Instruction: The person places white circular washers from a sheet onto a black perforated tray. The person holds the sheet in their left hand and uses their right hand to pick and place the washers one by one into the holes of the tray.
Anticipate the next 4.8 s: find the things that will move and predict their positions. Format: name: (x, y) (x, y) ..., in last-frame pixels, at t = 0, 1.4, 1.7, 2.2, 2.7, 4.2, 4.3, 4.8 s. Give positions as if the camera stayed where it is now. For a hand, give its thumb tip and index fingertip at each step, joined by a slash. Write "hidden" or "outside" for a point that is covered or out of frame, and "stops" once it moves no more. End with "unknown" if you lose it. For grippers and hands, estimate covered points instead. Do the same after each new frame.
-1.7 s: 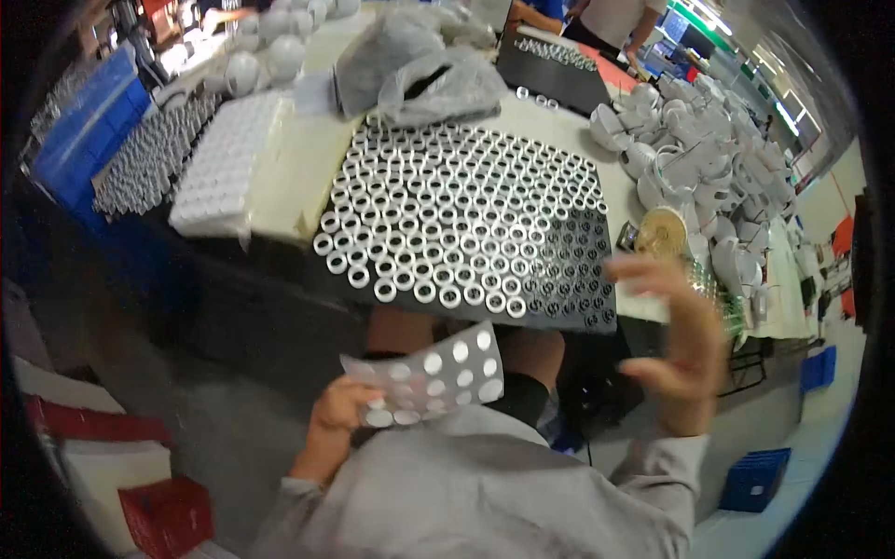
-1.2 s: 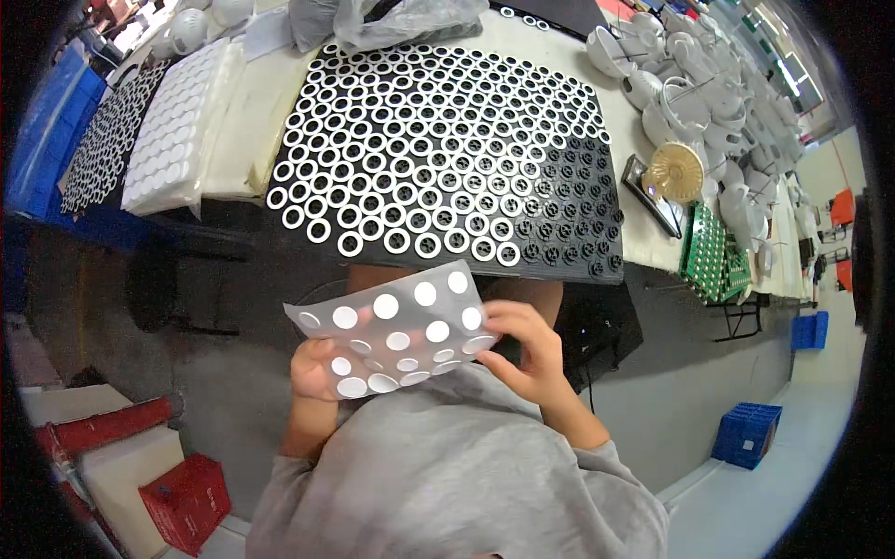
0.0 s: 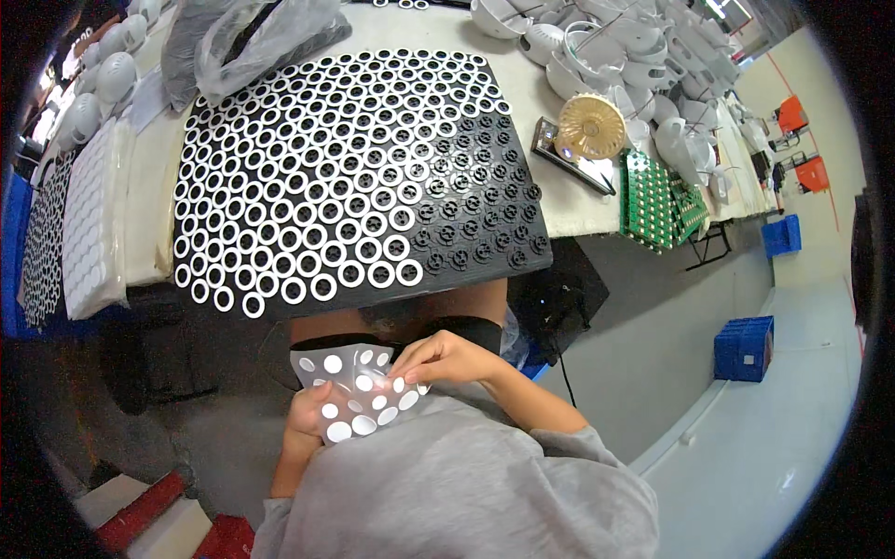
translucent sheet of white washers: (355, 391) (370, 374) (372, 375) (374, 375) (370, 366) (330, 366) (332, 362) (297, 362)
white ring washer: (397, 383) (543, 241) stops
white ring washer: hidden hidden hidden hidden hidden (396, 385) (394, 377) (526, 258)
right hand: (408, 382)/(396, 378) (556, 233)/(557, 240) (560, 229)/(559, 237) (558, 231)/(559, 234) (492, 349)/(498, 342) (411, 378)/(406, 366) (420, 373)/(418, 362) (541, 260)/(540, 264)

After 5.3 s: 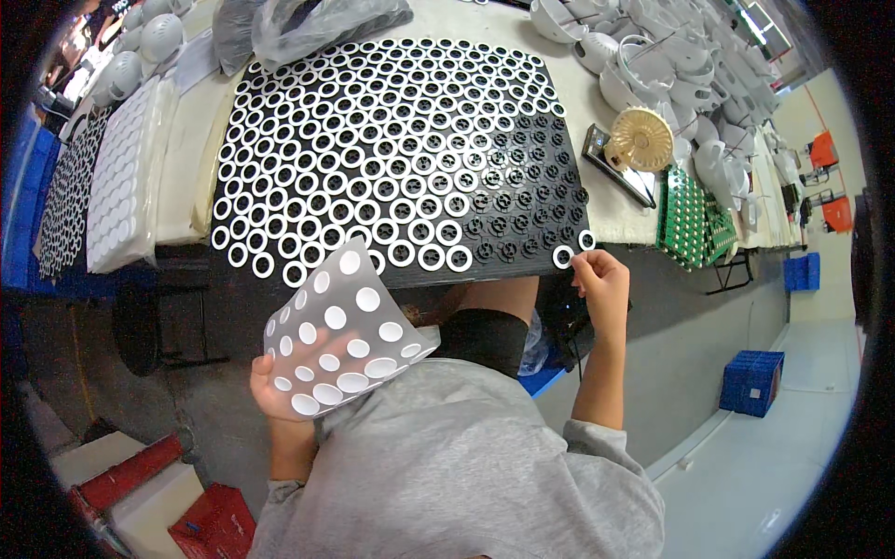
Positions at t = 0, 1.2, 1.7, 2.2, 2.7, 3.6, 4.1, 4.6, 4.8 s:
translucent sheet of white washers: hidden (358, 346) (340, 339) (310, 329) (322, 327) (338, 331) (350, 334) (352, 337) (342, 329)
white ring washer: hidden hidden (395, 367) (498, 256) (488, 249) stops
white ring washer: hidden hidden hidden hidden hidden hidden hidden (401, 372) (469, 329)
right hand: (574, 257)/(573, 264) (430, 386)/(407, 377) (418, 372)/(407, 362) (512, 259)/(518, 253) (500, 245)/(506, 242) (494, 264)/(502, 247) (412, 392)/(381, 371) (440, 387)/(422, 369) (485, 332)/(489, 317)

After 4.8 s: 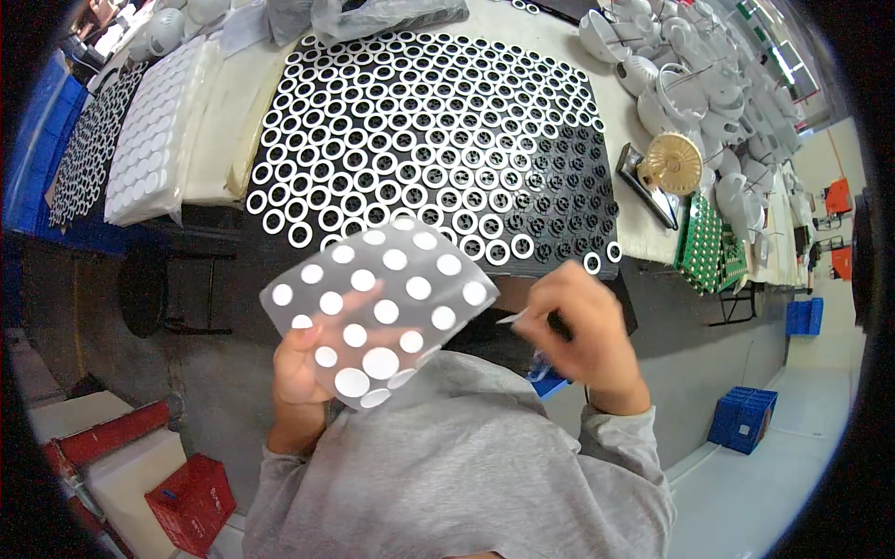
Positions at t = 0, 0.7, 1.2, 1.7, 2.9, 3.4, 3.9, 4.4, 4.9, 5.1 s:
translucent sheet of white washers: (378, 307) (374, 311) (376, 310) (393, 309) (383, 317) (402, 335) (400, 337) (400, 333) (432, 334) (442, 310)
white ring washer: (509, 319) (545, 249) stops
white ring washer: hidden hidden hidden hidden (562, 271) (567, 249) (565, 247) (560, 250) (569, 259) (569, 259)
left hand: (310, 325)/(368, 292) (301, 318)/(355, 285) (308, 322)/(371, 288) (368, 331)/(406, 296) (346, 345)/(372, 318) (366, 360)/(395, 333) (368, 365)/(395, 337) (373, 365)/(396, 335) (408, 348)/(435, 312) (404, 323)/(439, 296)
right hand: (522, 324)/(529, 309) (557, 246)/(563, 245) (558, 243)/(567, 237) (440, 386)/(414, 367) (572, 278)/(580, 276) (579, 246)/(581, 250) (576, 242)/(581, 245) (572, 247)/(581, 247) (509, 332)/(518, 322) (417, 391)/(384, 378)

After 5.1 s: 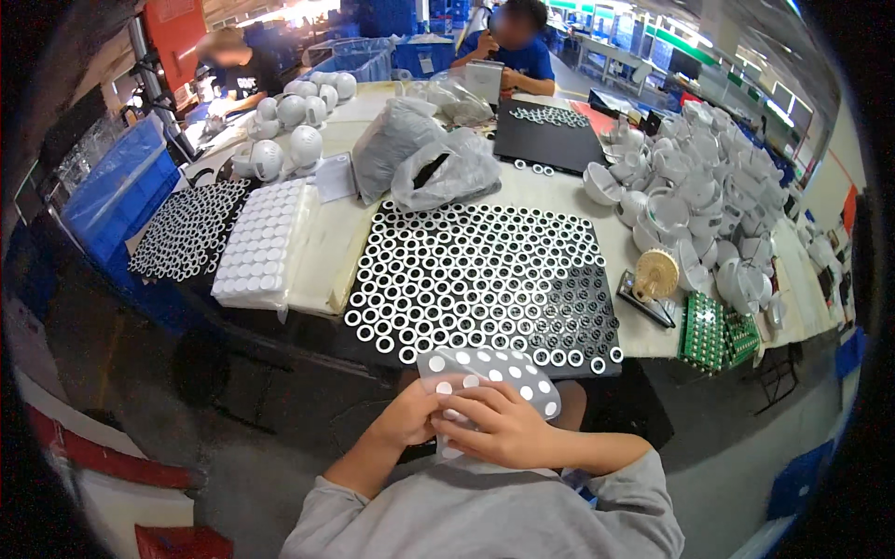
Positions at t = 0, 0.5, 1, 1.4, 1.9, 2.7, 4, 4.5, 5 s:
translucent sheet of white washers: (484, 389) (446, 386) (447, 391) (456, 413) (456, 422) (451, 419) (458, 414) stops
white ring washer: hidden hidden hidden hidden (463, 401) (572, 359) (591, 356) stops
left hand: (458, 398)/(482, 385) (437, 394)/(458, 375) (433, 390)/(458, 387) (456, 419)/(462, 420) (461, 416)/(464, 417) (418, 411)/(437, 393) (407, 412)/(424, 392) (413, 409)/(430, 388) (443, 398)/(445, 399)
right hand: (463, 445)/(443, 425) (446, 426)/(438, 413) (461, 410)/(452, 403) (468, 400)/(465, 389) (472, 405)/(474, 397) (580, 364)/(582, 358) (602, 351)/(607, 351) (585, 358)/(590, 349) (479, 427)/(469, 404)

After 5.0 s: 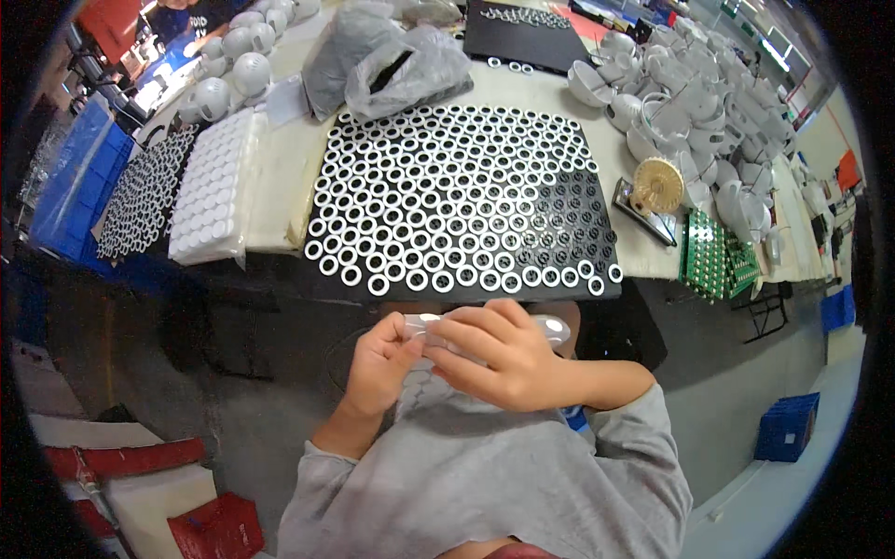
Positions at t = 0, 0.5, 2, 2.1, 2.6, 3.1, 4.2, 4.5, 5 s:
translucent sheet of white washers: (436, 358) (445, 357) (423, 354) (427, 359) (437, 355) (445, 356) (440, 347) (435, 346) (454, 342)
white ring washer: hidden (428, 329) (598, 262) (608, 259) (604, 266) stops
white ring washer: hidden hidden hidden hidden hidden hidden (439, 332) (442, 345) (505, 291)
left hand: (416, 339)/(419, 338) (427, 351)/(437, 334) (389, 371)/(405, 349) (384, 373)/(397, 350) (390, 371)/(404, 349) (398, 367)/(413, 349) (413, 352)/(424, 327) (420, 362)/(425, 343) (423, 369)/(432, 349)
right hand: (461, 372)/(445, 347) (458, 344)/(443, 323) (611, 258)/(615, 265) (619, 255)/(623, 264) (614, 261)/(614, 269) (608, 260)/(612, 267) (454, 355)/(452, 331) (454, 354)/(451, 339) (519, 292)/(518, 284)

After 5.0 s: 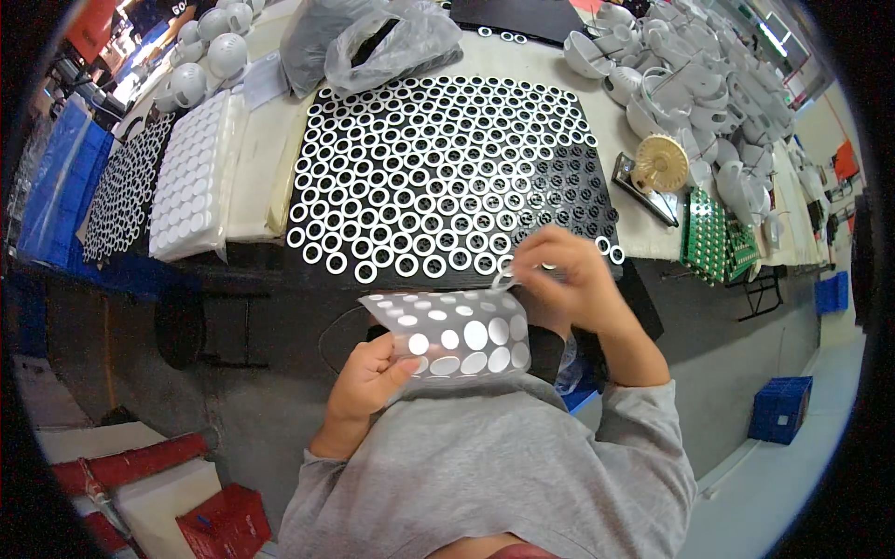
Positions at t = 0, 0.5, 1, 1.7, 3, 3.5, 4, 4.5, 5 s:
translucent sheet of white washers: (450, 333) (449, 337) (449, 335) (437, 334) (451, 341) (450, 342) (450, 342) (421, 342) (425, 338)
white ring washer: (503, 278) (522, 236) stops
white ring washer: hidden hidden hidden (461, 330) (543, 236) stops
left hand: (418, 362)/(427, 340) (403, 360)/(413, 337) (405, 359)/(415, 337) (400, 365)/(411, 332) (406, 360)/(418, 330) unknown
right hand: (520, 279)/(518, 270) (534, 231)/(540, 228) (533, 233)/(541, 232) (481, 341)/(482, 318) (552, 234)/(559, 233) (555, 234)/(562, 236) (528, 290)/(536, 271) (488, 359)/(494, 337) (495, 347)/(498, 337)

